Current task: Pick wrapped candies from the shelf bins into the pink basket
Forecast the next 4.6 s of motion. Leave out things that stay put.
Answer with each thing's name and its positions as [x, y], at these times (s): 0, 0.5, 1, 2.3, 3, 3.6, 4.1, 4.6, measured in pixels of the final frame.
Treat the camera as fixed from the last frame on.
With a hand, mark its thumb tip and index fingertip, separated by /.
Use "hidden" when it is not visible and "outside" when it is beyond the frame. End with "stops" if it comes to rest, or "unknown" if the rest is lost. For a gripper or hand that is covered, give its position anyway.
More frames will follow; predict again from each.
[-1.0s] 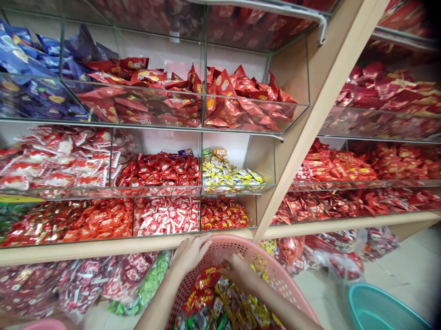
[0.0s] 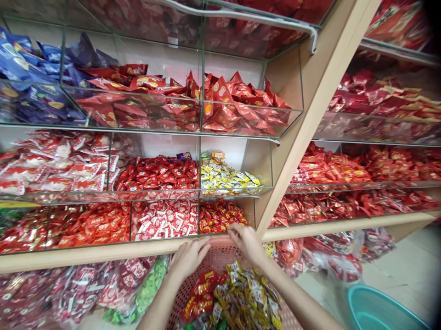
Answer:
small red-and-yellow wrapped candy: hidden hidden [228, 218] [216, 270] hidden hidden hidden hidden
right hand: [230, 236]/[225, 240] [229, 227]/[229, 222] [230, 227]/[227, 221] [221, 274]/[216, 271] [221, 273]/[219, 272] [217, 269]/[217, 273] [223, 224]/[220, 224] [221, 228]/[219, 224]

